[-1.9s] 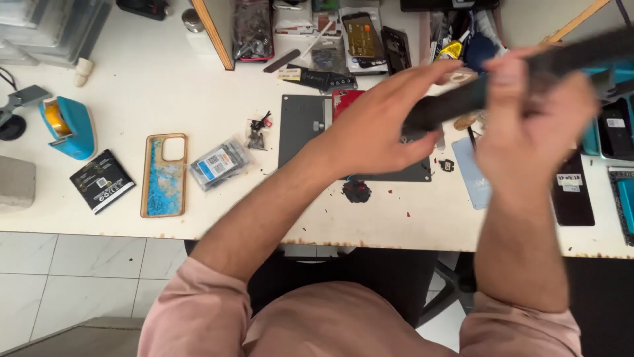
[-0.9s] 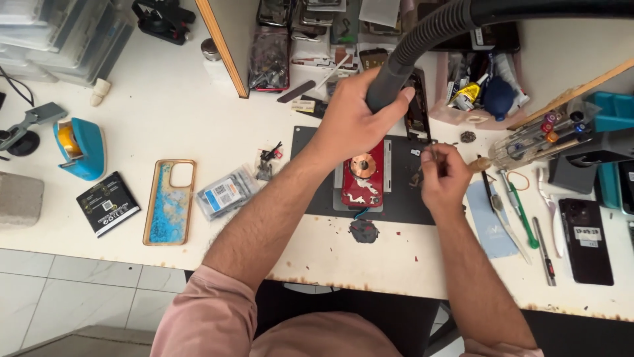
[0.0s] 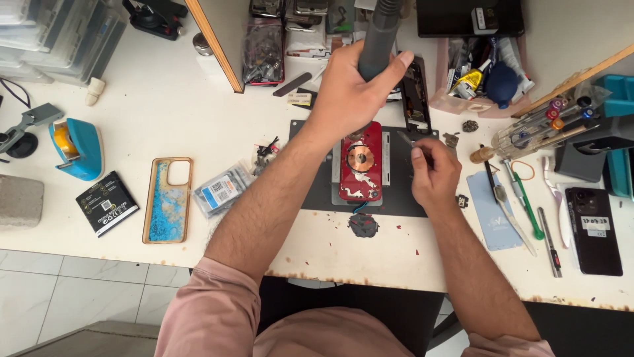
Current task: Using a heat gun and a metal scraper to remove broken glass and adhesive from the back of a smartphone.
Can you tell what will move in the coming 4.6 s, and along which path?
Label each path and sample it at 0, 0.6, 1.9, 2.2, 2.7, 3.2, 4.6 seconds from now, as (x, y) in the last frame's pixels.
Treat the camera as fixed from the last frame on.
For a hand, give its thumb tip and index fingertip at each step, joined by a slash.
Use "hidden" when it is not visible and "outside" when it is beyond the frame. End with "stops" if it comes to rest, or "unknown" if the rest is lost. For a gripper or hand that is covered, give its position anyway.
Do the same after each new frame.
dark grey heat gun with hose: (375, 52) (398, 54) (380, 56) (380, 65) (385, 59) stops
thin metal scraper: (409, 143) (405, 138) (401, 141) (400, 141) (392, 146) (377, 152) (371, 150)
left hand: (408, 57)/(384, 82) (432, 59)/(393, 81) (408, 64)/(378, 86) (409, 72)/(369, 91) (411, 65)/(375, 85) (407, 62)/(369, 81) (408, 65)/(369, 81)
right hand: (418, 150)/(416, 146) (413, 145)/(415, 147) (408, 146)/(412, 147) (406, 146)/(410, 147) (400, 151)/(403, 146) (391, 158)/(382, 149) (391, 159)/(375, 148)

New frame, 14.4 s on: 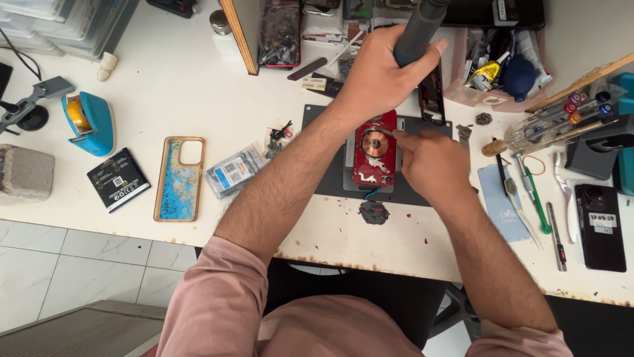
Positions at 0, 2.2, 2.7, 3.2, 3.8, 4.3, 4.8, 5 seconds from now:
dark grey heat gun with hose: (414, 41) hidden hidden outside outside outside hidden hidden
thin metal scraper: (389, 133) hidden hidden hidden (405, 147) (399, 126) (383, 143) (375, 148)
left hand: (441, 48)/(404, 68) (329, 139)/(313, 125) (327, 137)/(324, 132) (334, 137)/(339, 136) (347, 130)/(348, 133) (347, 161)/(345, 161) stops

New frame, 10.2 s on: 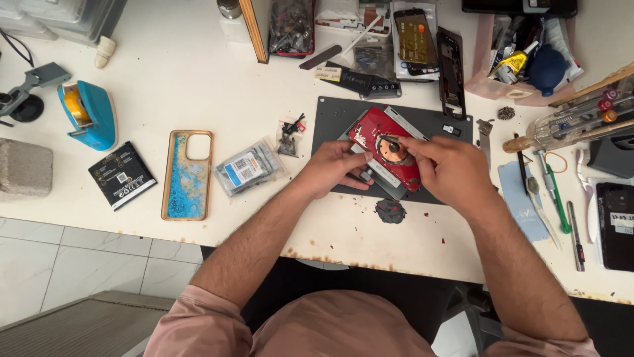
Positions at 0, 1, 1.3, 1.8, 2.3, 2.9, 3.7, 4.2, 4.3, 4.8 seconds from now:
left hand: (375, 157)/(371, 159) (378, 160)/(373, 164) (380, 163)/(375, 164) (381, 161)/(377, 162) (378, 164)/(377, 160) (379, 163)/(378, 158) (384, 160)/(381, 167) stops
right hand: (414, 149)/(402, 142) (420, 147)/(414, 135) (410, 159)/(405, 148) (410, 161)/(399, 151) (412, 158)/(398, 150) (409, 155)/(399, 146) (410, 152)/(401, 144) (413, 150)/(394, 143) (410, 151)/(397, 144) (414, 145)/(410, 138)

